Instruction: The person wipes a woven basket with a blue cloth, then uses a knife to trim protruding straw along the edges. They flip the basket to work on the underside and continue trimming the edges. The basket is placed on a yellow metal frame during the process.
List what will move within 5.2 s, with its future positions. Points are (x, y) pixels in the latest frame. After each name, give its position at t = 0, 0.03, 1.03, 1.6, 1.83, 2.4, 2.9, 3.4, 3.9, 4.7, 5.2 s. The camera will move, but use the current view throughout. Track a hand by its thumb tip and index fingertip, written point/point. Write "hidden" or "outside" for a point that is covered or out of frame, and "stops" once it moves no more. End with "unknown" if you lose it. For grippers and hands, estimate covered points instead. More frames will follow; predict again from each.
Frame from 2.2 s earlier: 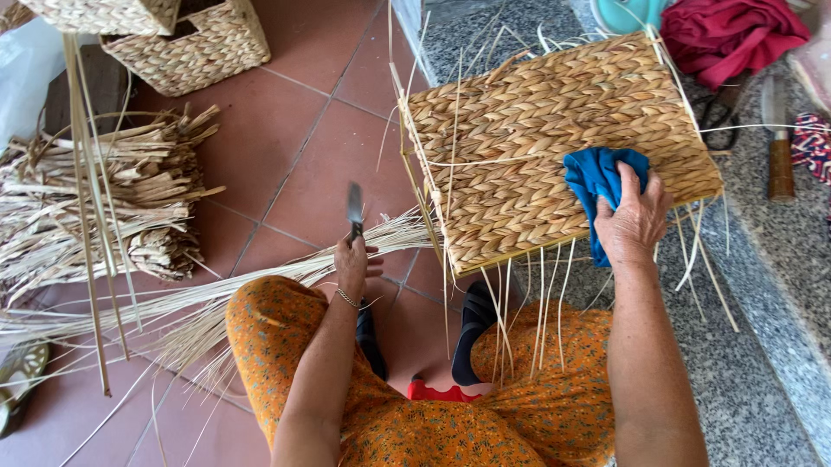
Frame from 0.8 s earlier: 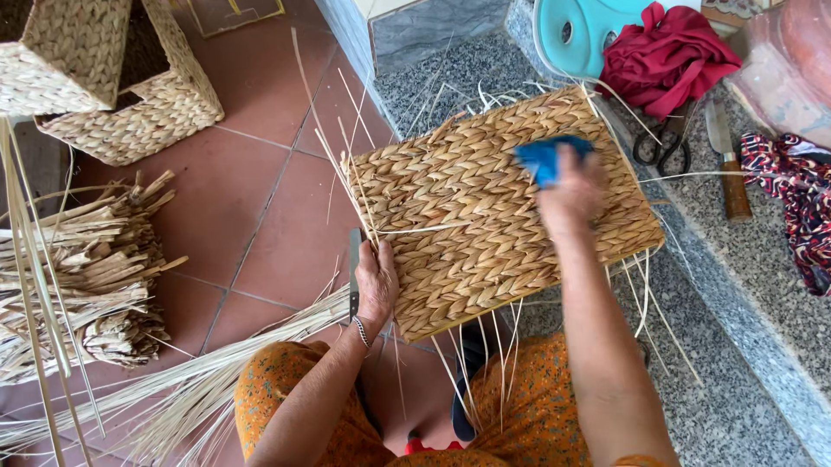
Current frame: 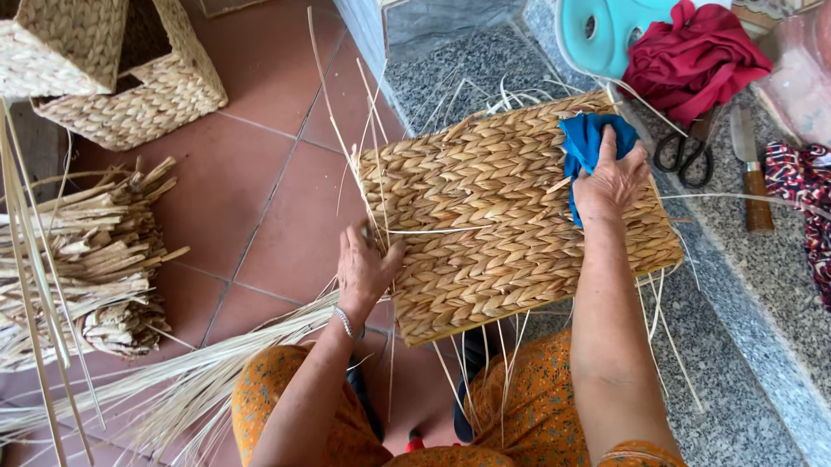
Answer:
woven straw basket on yellow frame: (514, 214) (515, 216) (514, 210) (516, 201) (499, 199) (513, 199) (507, 204) (512, 204) (509, 202) (520, 196) (524, 201)
blue cloth: (593, 153) (593, 154) (583, 167) (457, 278) (661, 236) (483, 295) (509, 272) (584, 215) (534, 133) (524, 120) (424, 252)
left hand: (399, 241)/(367, 224) (397, 238)/(359, 213) (368, 215)/(369, 209) (373, 211)/(381, 207) (369, 208)/(377, 206) (375, 205)/(383, 204) (386, 208)/(376, 203) (377, 201)/(388, 203) (379, 203)/(388, 206) (382, 205)/(395, 205) (380, 200)/(391, 197)
right hand: (582, 171)/(608, 127) (583, 171)/(610, 129) (583, 191)/(597, 142) (477, 295)/(471, 279) (635, 243)/(666, 215) (500, 318)/(493, 299) (504, 297)/(503, 282) (584, 221)/(591, 190) (498, 148)/(502, 130) (543, 130)/(556, 102) (420, 281)/(430, 243)

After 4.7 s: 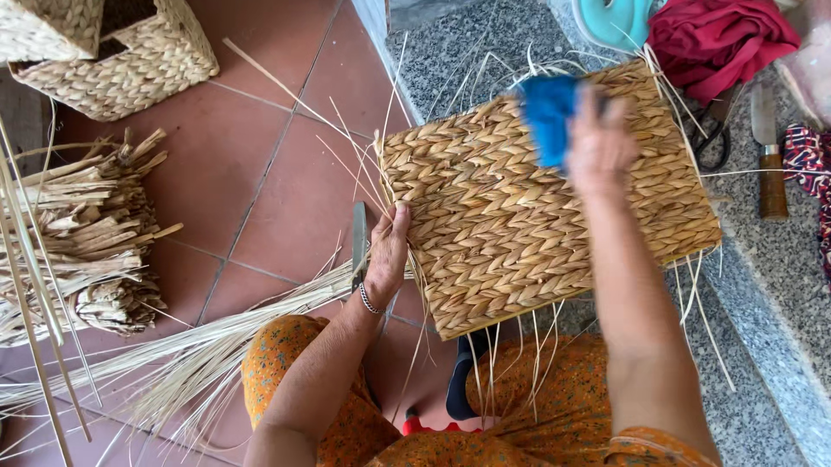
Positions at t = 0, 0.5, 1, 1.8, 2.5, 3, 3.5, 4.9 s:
woven straw basket on yellow frame: (548, 197) (553, 203) (549, 204) (560, 212) (560, 204) (577, 203) (544, 213) (544, 213)
blue cloth: (552, 117) (446, 256) (670, 238) (686, 258) (640, 234) stops
large dark iron scissors: (637, 357) (637, 357) (637, 357) (637, 357) (637, 357) (632, 367) outside (582, 322)
left hand: (403, 207)/(416, 206) (401, 202)/(412, 199) (401, 198)/(414, 198) (419, 198)/(429, 193) (429, 252)/(430, 256) (437, 236)/(437, 230) (472, 358)/(478, 346) (489, 277)/(492, 264)
right hand: (572, 127)/(587, 97) (446, 287)/(457, 249) (680, 252)/(715, 243) (736, 256)/(761, 247) (739, 331)/(732, 331) (616, 377)/(658, 359) outside (549, 333)/(574, 293)

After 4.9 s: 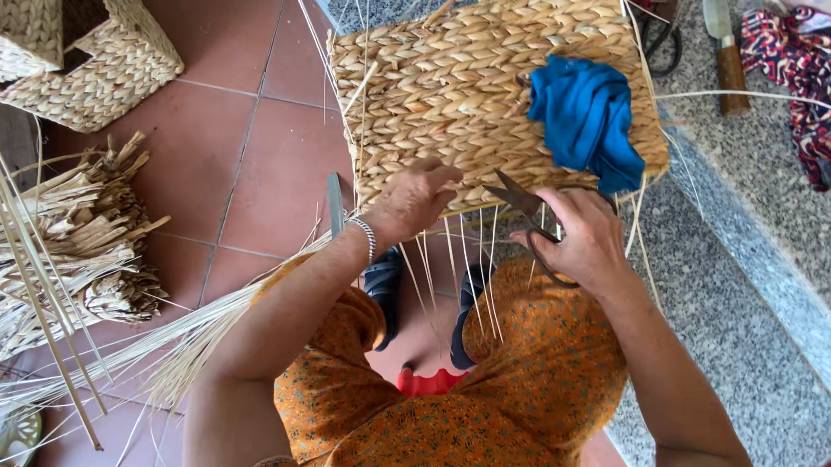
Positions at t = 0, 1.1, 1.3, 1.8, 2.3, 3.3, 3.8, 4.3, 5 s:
large dark iron scissors: (545, 218) (509, 218) (518, 207) (477, 203) (473, 207) (480, 205) (450, 205) (451, 199) (464, 198)
left hand: (455, 194)/(458, 181) (443, 161)/(447, 160) (401, 140)/(405, 130) (429, 178)/(425, 174) (433, 177)/(426, 171) (400, 175)/(407, 171) (401, 180)/(402, 173) (353, 145)/(357, 140) (363, 170)/(354, 160)
right hand: (520, 240)/(538, 192) (496, 241)/(509, 194) (499, 238)/(516, 189) (484, 232)/(478, 184) (473, 235)/(472, 189) (484, 233)/(480, 186) (452, 231)/(444, 185) (456, 220)/(449, 180) (465, 226)/(469, 177)

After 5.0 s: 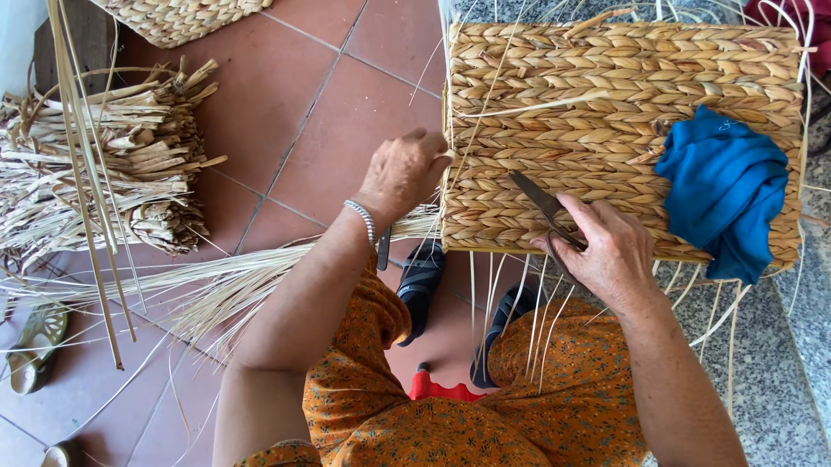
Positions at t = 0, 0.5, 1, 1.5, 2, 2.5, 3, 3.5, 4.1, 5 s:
large dark iron scissors: (558, 217) (565, 213) (564, 213) (571, 202) (565, 184) (539, 148) (529, 148) (538, 147) (532, 137) (591, 122)
left hand: (448, 158)/(440, 146) (420, 130)/(412, 134) (435, 149)/(425, 158) (433, 174)/(432, 172) (442, 128)/(445, 118) (486, 96)/(488, 93) (481, 100)/(486, 93) (434, 61)/(438, 60) (450, 77)/(449, 77) (463, 34)/(476, 29)
right hand: (540, 243)/(561, 195) (544, 239)/(571, 193) (552, 238)/(571, 191) (558, 229)/(578, 185) (554, 208)/(569, 160) (534, 174)/(545, 124) (519, 166)/(532, 118) (523, 170)/(538, 119) (525, 158)/(531, 108) (561, 150)/(589, 94)

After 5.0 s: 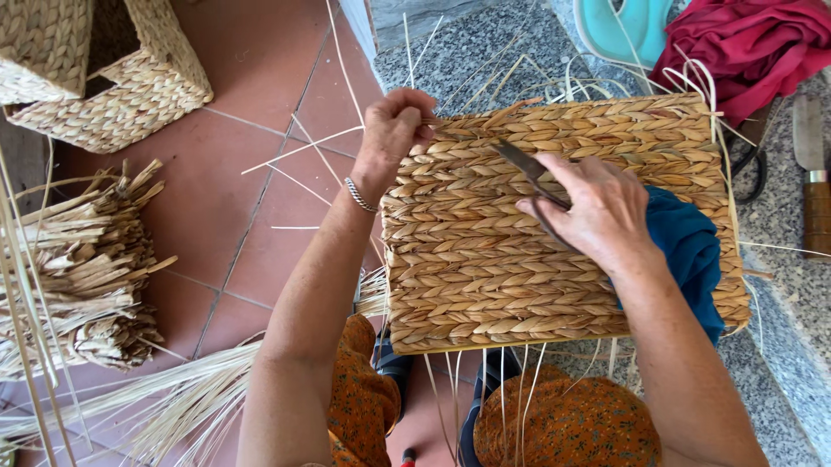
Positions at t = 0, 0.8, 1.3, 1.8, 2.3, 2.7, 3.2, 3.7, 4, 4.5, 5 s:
blue cloth: (682, 253) (682, 253) (682, 253) (682, 253) (682, 253) (682, 253) (707, 234) (618, 153) (510, 186) (465, 185) (465, 185)
large dark iron scissors: (544, 182) (532, 173) (565, 169) (547, 170) (540, 171) (800, 204) outside outside (706, 279) (640, 271) (631, 271)
left hand: (422, 113)/(433, 108) (484, 126)/(485, 124) (485, 95)/(494, 91) (506, 108)/(508, 109) (521, 93)/(520, 91) (558, 141)/(565, 121) (675, 224)/(721, 209) (574, 149)/(599, 119) (520, 173)/(522, 141) (619, 218)/(619, 206) (624, 197)/(618, 194)
right hand: (521, 207)/(538, 159) (527, 190)/(534, 147) (546, 196)/(568, 145) (538, 192)/(552, 142) (533, 187)/(543, 145) (777, 199)/(783, 178) outside (827, 303)/(825, 285) (667, 290)/(708, 263) (617, 295)/(651, 251) (616, 286)/(639, 249)

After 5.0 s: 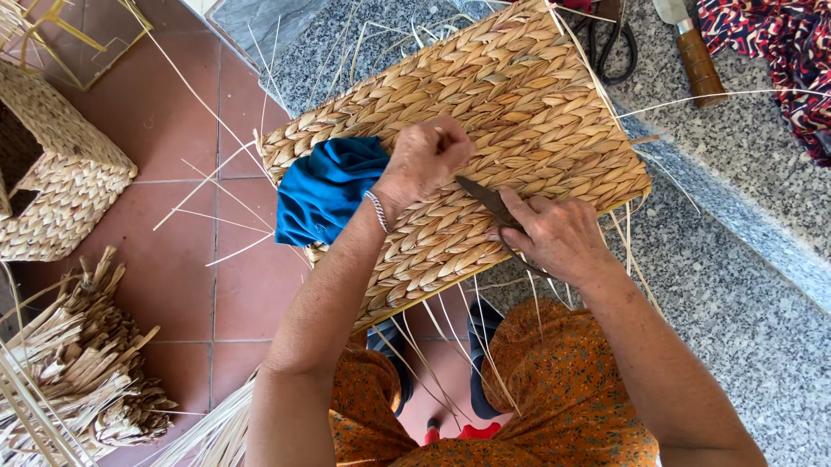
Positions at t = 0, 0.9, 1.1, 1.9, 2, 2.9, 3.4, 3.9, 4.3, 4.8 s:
large dark iron scissors: (506, 214) (523, 181) (521, 182) (512, 186) (530, 183) (570, 179) (536, 178) (562, 163) (562, 161) (670, 187)
left hand: (467, 152)/(463, 152) (467, 138)/(457, 137) (469, 139)/(458, 137) (462, 123)/(452, 130) (454, 116)/(446, 124) (518, 117)/(513, 116) (512, 120)/(504, 122) (488, 110)/(487, 102) (496, 117)/(492, 116) (552, 158)/(548, 149)
right hand: (501, 232)/(504, 192) (521, 211)/(523, 161) (518, 207)/(521, 158) (504, 206)/(517, 172) (520, 204)/(536, 174) (557, 203)/(577, 152) (526, 195)/(535, 152) (542, 192)/(563, 144) (540, 189)/(558, 139) (633, 201)/(664, 159)

